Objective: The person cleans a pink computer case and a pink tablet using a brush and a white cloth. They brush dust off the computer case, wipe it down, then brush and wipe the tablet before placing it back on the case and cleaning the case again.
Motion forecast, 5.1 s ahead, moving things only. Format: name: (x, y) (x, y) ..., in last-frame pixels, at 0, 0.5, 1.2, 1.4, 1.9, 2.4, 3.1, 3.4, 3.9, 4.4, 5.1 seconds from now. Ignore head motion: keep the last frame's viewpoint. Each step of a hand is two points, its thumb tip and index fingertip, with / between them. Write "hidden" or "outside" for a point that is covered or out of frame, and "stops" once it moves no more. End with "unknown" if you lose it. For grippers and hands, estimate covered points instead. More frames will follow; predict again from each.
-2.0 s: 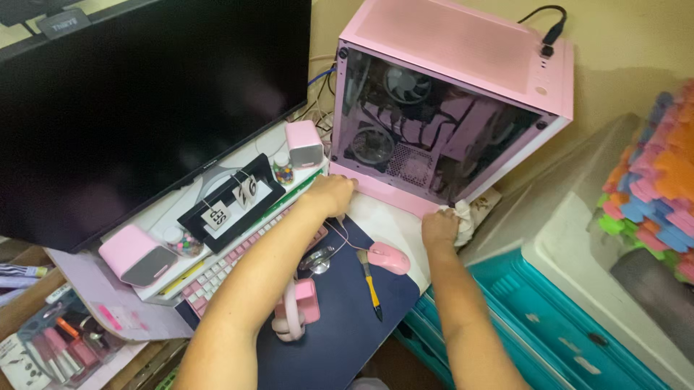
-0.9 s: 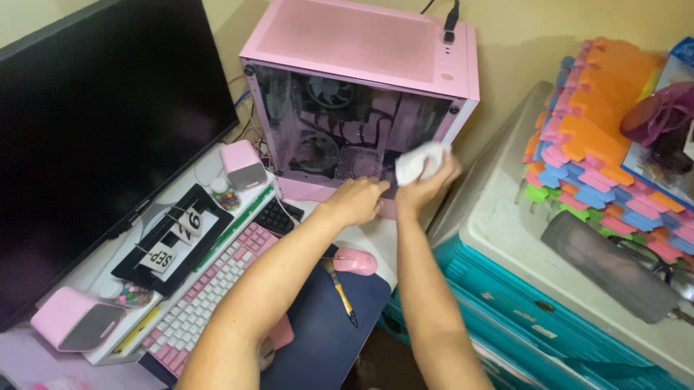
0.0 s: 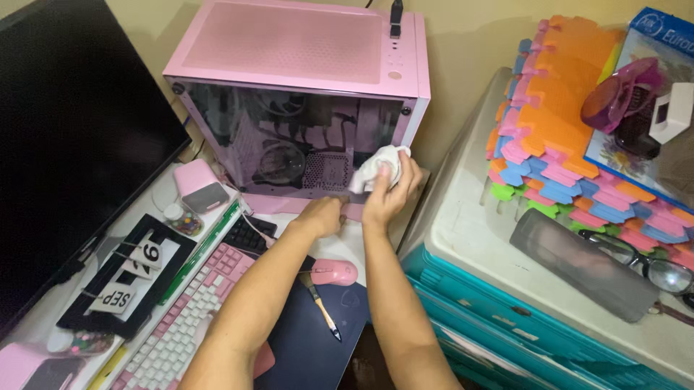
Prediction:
white cloth: (378, 169) (363, 213) (353, 230) (343, 231) (305, 236) (270, 230) (278, 260) (257, 271) (254, 304) (240, 262) (263, 272)
silver metal stand with round base: (244, 309) (244, 309) (244, 309) (244, 309) (244, 309) (244, 309) (244, 309) (244, 309) (248, 298) (251, 288) (276, 275)
left hand: (340, 220)/(347, 201) (344, 214)/(345, 203) (322, 221)/(326, 208) (308, 222)/(310, 210) (254, 224)/(261, 212) (228, 261)/(230, 248) (189, 298)/(187, 280) (177, 350)/(173, 336) (208, 362)/(205, 351) (248, 340)/(224, 324) (266, 307)/(261, 303)
right hand: (384, 173)/(399, 159) (364, 211)/(383, 202) (357, 221)/(373, 217) (359, 214)/(371, 216) (311, 233)/(315, 222) (284, 224)/(288, 224) (284, 240)/(287, 234) (275, 249)/(269, 249) (250, 302)/(237, 295) (257, 260)/(247, 249) (258, 249)/(259, 233)

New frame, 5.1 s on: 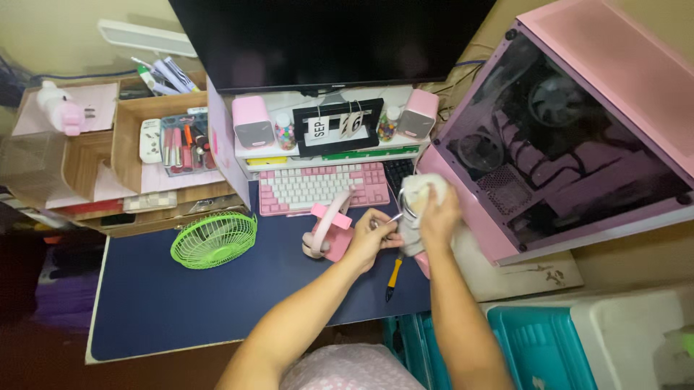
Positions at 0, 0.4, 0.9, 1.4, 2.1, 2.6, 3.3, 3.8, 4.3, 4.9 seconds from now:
white cloth: (418, 203) (393, 190) (392, 196) (388, 205) (417, 208) (374, 227) (397, 212) (403, 212) (418, 211) (426, 217)
silver metal stand with round base: (395, 220) (379, 222) (375, 222) (373, 228) (388, 219) (367, 229) hidden hidden (397, 214) (400, 208)
left hand: (393, 225)/(390, 220) (379, 226)/(376, 224) (379, 229)/(375, 222) (377, 235)/(372, 232) (389, 224)/(376, 211) (357, 214)/(380, 209) (371, 205)/(402, 203) (401, 228)/(407, 205) (401, 223)/(402, 203) (405, 218)/(399, 211)
right hand: (433, 185)/(443, 178) (387, 213)/(390, 188) (393, 216)/(392, 193) (392, 215)/(394, 192) (426, 207)/(435, 190) (379, 239)/(376, 224) (394, 229)/(397, 205) (413, 219)/(415, 200) (428, 211)/(425, 201) (437, 201)/(440, 206)

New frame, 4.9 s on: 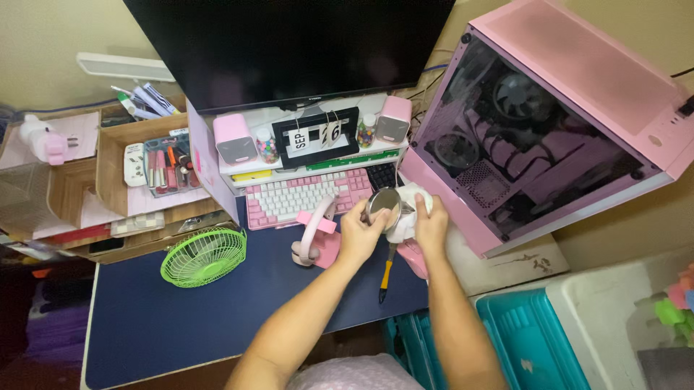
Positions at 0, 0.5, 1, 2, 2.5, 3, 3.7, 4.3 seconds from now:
white cloth: (410, 211) (397, 238) (413, 210) (402, 211) (404, 230) (384, 215) (387, 246) (385, 252)
silver metal stand with round base: (385, 207) (375, 208) (380, 208) (379, 195) (394, 193) (365, 203) (385, 221) (382, 223)
left hand: (388, 213)/(383, 207) (380, 213)/(383, 204) (373, 211)/(376, 199) (384, 199)/(388, 192) (393, 211)/(392, 201) (386, 213)/(382, 210) (391, 234)/(390, 217) (394, 235)/(389, 229)
right hand: (418, 195)/(422, 200) (395, 199)/(392, 204) (439, 196)/(437, 199) (411, 216)/(410, 202) (415, 206)/(412, 195) (387, 220)/(389, 203) (392, 222)/(385, 220) (399, 240)/(393, 227)

